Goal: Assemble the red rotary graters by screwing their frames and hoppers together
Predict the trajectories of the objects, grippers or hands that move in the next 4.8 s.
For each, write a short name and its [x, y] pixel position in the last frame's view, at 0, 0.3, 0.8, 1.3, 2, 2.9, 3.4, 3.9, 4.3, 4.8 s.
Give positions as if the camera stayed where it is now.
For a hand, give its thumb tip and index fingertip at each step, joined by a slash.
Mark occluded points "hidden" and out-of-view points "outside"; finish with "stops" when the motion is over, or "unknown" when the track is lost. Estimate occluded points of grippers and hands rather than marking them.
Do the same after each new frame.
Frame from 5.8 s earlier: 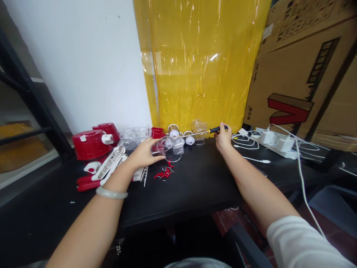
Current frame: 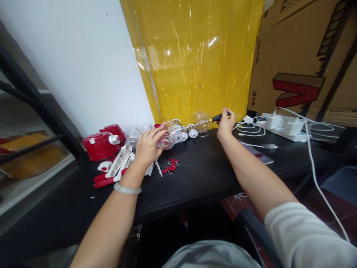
black and yellow screwdriver: hidden [211, 121] [210, 120] [207, 120] [204, 121] [203, 120] [205, 121] [201, 119] [208, 117] [198, 123]
clear plastic grater hopper: [168, 138] [166, 137] [165, 137] [163, 135] [160, 132] [159, 130] [156, 126] [155, 129] [145, 130] [150, 132]
left hand: [161, 143]/[166, 131] [159, 143]/[165, 130] [158, 143]/[163, 130] [155, 142]/[161, 128] [150, 141]/[157, 126] [148, 140]/[155, 126] [143, 138]/[154, 128] [143, 139]/[149, 126] [146, 139]/[125, 128] [150, 141]/[133, 129]

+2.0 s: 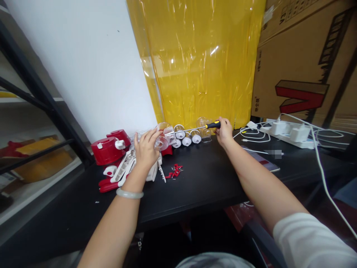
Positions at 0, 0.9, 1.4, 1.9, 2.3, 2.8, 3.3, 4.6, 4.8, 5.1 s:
black and yellow screwdriver: [208, 127] [206, 126] [208, 126] [205, 125] [212, 123] [202, 129] [201, 125] [197, 126] [195, 126] [194, 129]
clear plastic grater hopper: [165, 137] [163, 135] [161, 131] [159, 134] [150, 135] [155, 138] [149, 135] stops
left hand: [154, 146]/[162, 132] [152, 145]/[160, 132] [148, 143]/[159, 134] [148, 144]/[154, 132] [151, 144]/[131, 134] [154, 146]/[139, 135] [141, 145]/[138, 133] [136, 148]/[141, 134] stops
right hand: [219, 115]/[219, 121] [219, 116]/[221, 121] [218, 115]/[222, 121] [214, 112]/[217, 119] [225, 107]/[222, 118] [224, 114]/[223, 120] [220, 113]/[221, 119] [212, 113]/[214, 123] [207, 117]/[209, 123] [203, 125]/[205, 125]

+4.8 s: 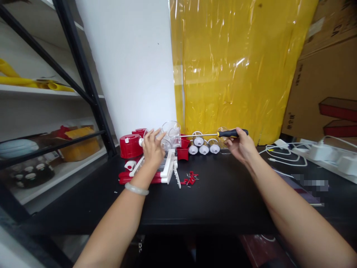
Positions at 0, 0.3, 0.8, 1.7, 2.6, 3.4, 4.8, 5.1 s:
black and yellow screwdriver: [219, 134] [217, 137] [218, 138] [220, 137] [220, 137] [221, 137] [228, 140] [228, 140]
clear plastic grater hopper: [170, 136] [170, 135] [171, 136] [173, 137] [173, 137] [174, 138] [184, 143] [184, 144]
left hand: [157, 147]/[165, 134] [156, 146]/[165, 133] [157, 146]/[167, 133] [159, 147]/[169, 134] [159, 148]/[168, 133] [159, 147]/[169, 134] [172, 150]/[180, 137] [172, 151]/[180, 137]
right hand: [235, 126]/[235, 133] [229, 134]/[231, 134] [228, 132]/[233, 136] [233, 133]/[237, 132] [237, 126]/[235, 134] [235, 128]/[237, 134] [243, 130]/[244, 136] [244, 129]/[243, 138]

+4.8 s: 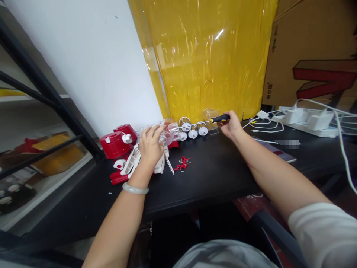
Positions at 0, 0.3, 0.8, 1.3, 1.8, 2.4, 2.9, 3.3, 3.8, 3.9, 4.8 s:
right hand: [225, 108]/[227, 114] [226, 107]/[226, 116] [227, 107]/[227, 118] [221, 111]/[223, 115] [218, 113]/[219, 118] [217, 115]/[221, 119] unknown

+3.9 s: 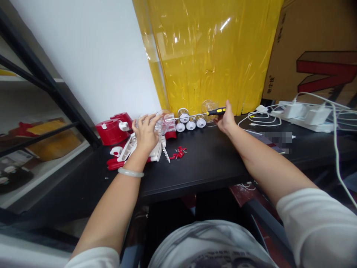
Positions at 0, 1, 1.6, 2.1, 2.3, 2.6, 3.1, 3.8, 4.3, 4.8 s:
right hand: [224, 99]/[222, 110] [217, 102]/[218, 109] [218, 102]/[219, 109] [216, 102]/[218, 109] [222, 98]/[219, 109] [215, 104]/[219, 109] [216, 102]/[217, 110] stops

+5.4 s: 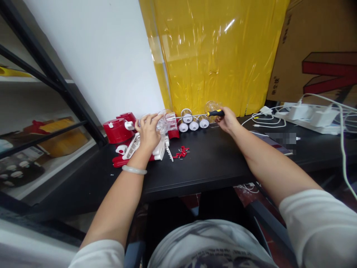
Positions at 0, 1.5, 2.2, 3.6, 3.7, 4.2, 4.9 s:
right hand: [220, 103]/[223, 110] [229, 97]/[226, 109] [224, 100]/[225, 109] [222, 103]/[223, 110] [224, 100]/[223, 110] [222, 103]/[222, 111] [225, 100]/[222, 111]

